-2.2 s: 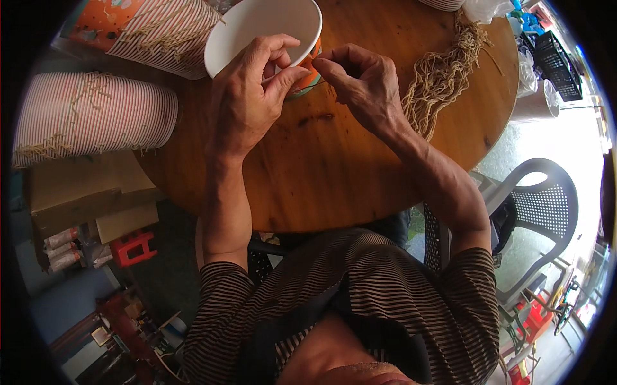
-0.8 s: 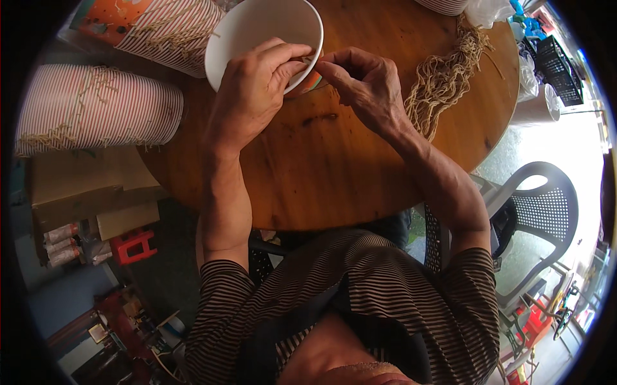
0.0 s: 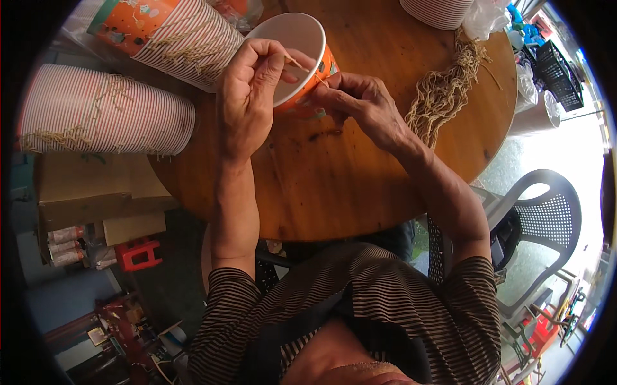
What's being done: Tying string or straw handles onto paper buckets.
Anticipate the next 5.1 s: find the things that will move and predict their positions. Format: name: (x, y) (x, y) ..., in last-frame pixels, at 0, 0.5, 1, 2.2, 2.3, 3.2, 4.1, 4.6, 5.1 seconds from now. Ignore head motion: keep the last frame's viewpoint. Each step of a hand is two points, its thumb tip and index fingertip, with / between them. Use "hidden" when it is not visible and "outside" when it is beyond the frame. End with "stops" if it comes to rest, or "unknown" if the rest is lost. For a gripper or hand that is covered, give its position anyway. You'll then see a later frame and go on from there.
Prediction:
orange Halloween paper bucket: (294, 63) (299, 142) (299, 157) (295, 142) (295, 143) (285, 139) (309, 150) (303, 157) (292, 157)
single tan string: (308, 72) (319, 90) (325, 96) (338, 76) (335, 76) (281, 56) (261, 91) (254, 80) (251, 86)
left hand: (281, 50)/(293, 55) (301, 87)/(304, 95) (310, 91)/(308, 92) (333, 78)/(334, 66) (330, 78)/(332, 65) (266, 62)/(270, 67) (255, 89)/(261, 88) (246, 108)/(253, 106) (231, 98)/(238, 91)
right hand: (323, 88)/(317, 101) (330, 84)/(324, 98) (321, 110)/(321, 93) (348, 72)/(332, 77) (349, 70)/(332, 75) (335, 96)/(324, 89) (306, 75)/(274, 89) (298, 75)/(268, 72) (294, 86)/(268, 88)

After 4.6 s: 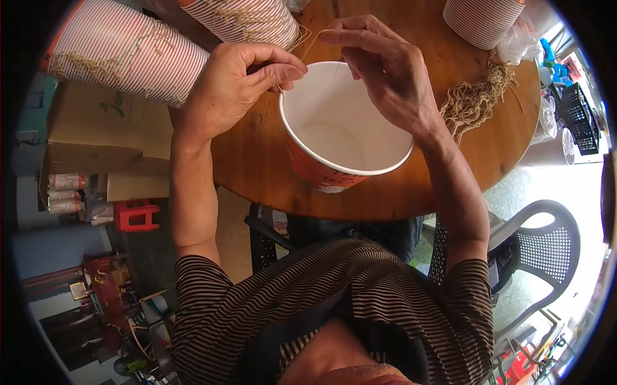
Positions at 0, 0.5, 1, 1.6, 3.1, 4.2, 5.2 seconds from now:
orange Halloween paper bucket: (340, 125) (330, 123) (337, 123) (332, 130) (322, 115) (329, 112) (328, 114)
single tan string: (310, 44) (306, 49) (311, 47) (308, 49) (309, 64) (311, 69) (312, 62)
left hand: (296, 68)/(301, 69) (283, 56)/(289, 54) (298, 59)/(300, 66) (293, 54)/(298, 61) (307, 75)/(311, 49) (303, 61)/(309, 56) (306, 56)/(306, 42)
right hand: (352, 50)/(326, 39) (347, 58)/(324, 53) (332, 67)/(318, 56) (311, 84)/(311, 77) (319, 77)/(316, 82) (319, 68)/(317, 74) (322, 70)/(317, 65)

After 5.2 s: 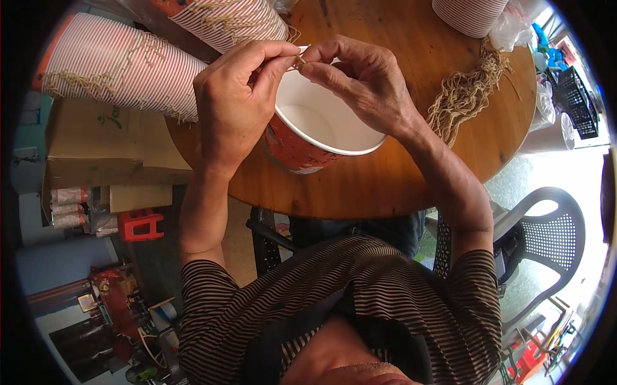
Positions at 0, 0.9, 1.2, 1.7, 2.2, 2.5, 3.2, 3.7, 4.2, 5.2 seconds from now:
orange Halloween paper bucket: (318, 114) (316, 114) (313, 115) (317, 114) (318, 112) (317, 112) (321, 112) (327, 114) (328, 117) (324, 96)
single tan string: (299, 63) (298, 70) (296, 69) (294, 73) (289, 77) (288, 80) (294, 66) (297, 75) (296, 72) (327, 39)
left hand: (292, 57)/(291, 44) (285, 65)/(290, 67) (283, 64)/(288, 64) (281, 59)/(289, 55) (251, 48)/(264, 38) (249, 50)/(262, 41) (256, 55)/(269, 44) (272, 63)/(283, 52) (270, 83)/(277, 66) (260, 76)/(252, 73)
right hand: (309, 70)/(304, 65) (312, 78)/(312, 70) (312, 78)/(311, 69) (312, 77)/(309, 75) (316, 82)/(314, 78) (323, 72)/(318, 70) (318, 77)/(313, 57) (314, 76)/(311, 72) (324, 64)/(319, 68) (411, 18)/(397, 25)

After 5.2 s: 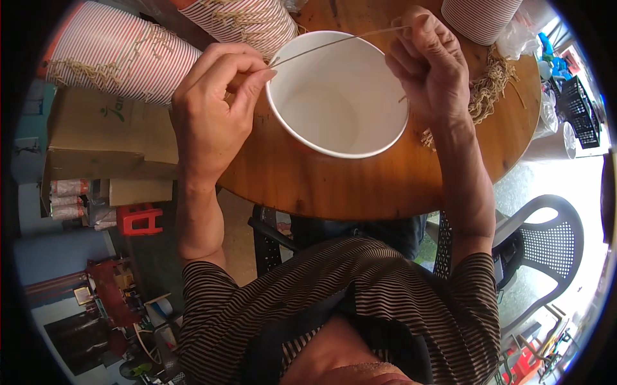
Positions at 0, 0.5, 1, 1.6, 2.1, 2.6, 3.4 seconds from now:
orange Halloween paper bucket: (336, 96) (318, 92) (350, 89) (369, 92) (363, 85) (353, 82) (303, 84)
single tan string: (342, 39) (318, 41) (347, 17) (374, 32) (422, 95) (405, 88) (308, 50)
left hand: (271, 73)/(264, 69) (264, 49)/(267, 50) (298, 44)/(297, 44) (311, 53)/(310, 47) (295, 56)/(299, 45) (322, 83)/(316, 60) (262, 79)/(257, 62)
right hand: (426, 24)/(411, 30) (367, 63)/(335, 77) (430, 5)/(408, 2) (399, 19)/(397, 29) (393, 58)/(389, 58) (379, 62)/(378, 69) (354, 54)/(347, 45)

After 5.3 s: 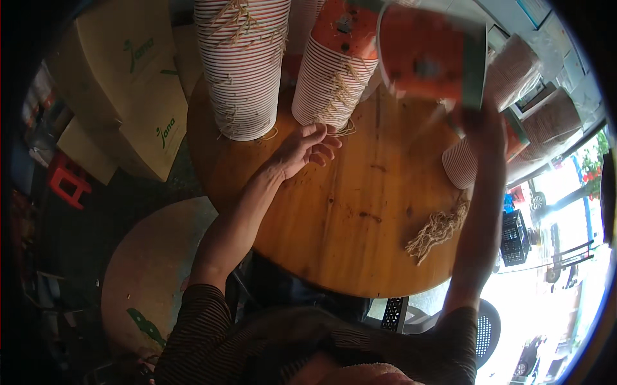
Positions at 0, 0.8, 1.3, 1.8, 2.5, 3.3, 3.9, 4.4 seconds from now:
orange Halloween paper bucket: (431, 56) (368, 11) (359, 18) (364, 27) (351, 27) stops
single tan string: hidden (351, 25) (356, 40) (356, 40) hidden hidden hidden hidden
left hand: (326, 124)/(336, 132) (343, 158)/(344, 157) (344, 162)/(345, 161) (352, 166)/(350, 166) (335, 156)/(332, 160) (336, 148)/(333, 152) (339, 148)/(337, 152) (337, 143)/(334, 148)
right hand: (483, 93)/(469, 85) outside outside outside (401, 47)/(398, 55) (349, 230)/(351, 228) stops

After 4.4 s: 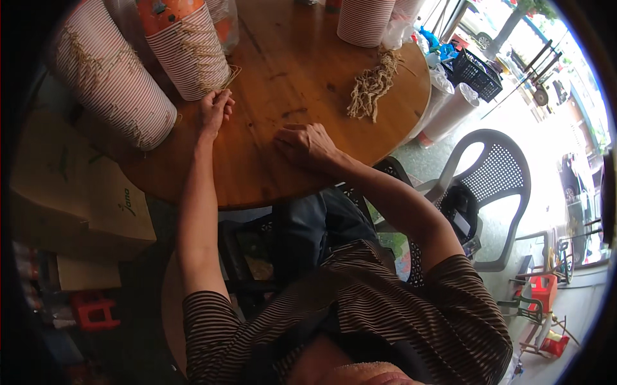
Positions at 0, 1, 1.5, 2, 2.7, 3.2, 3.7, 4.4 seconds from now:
orange Halloween paper bucket: hidden outside outside outside (296, 63) (269, 107) (263, 108) (263, 108)
left hand: (230, 87)/(233, 94) (233, 103)/(233, 108) (249, 79)/(247, 82) (372, 10)/outside (290, 97)/(283, 79) (246, 135)/(253, 109) (370, 165)/(368, 151) (377, 95)/(380, 102)
right hand: (282, 143)/(284, 140) outside outside outside (350, 96)/(345, 99) (408, 69)/(412, 71) (400, 85)/(402, 84) (394, 90)/(393, 83)

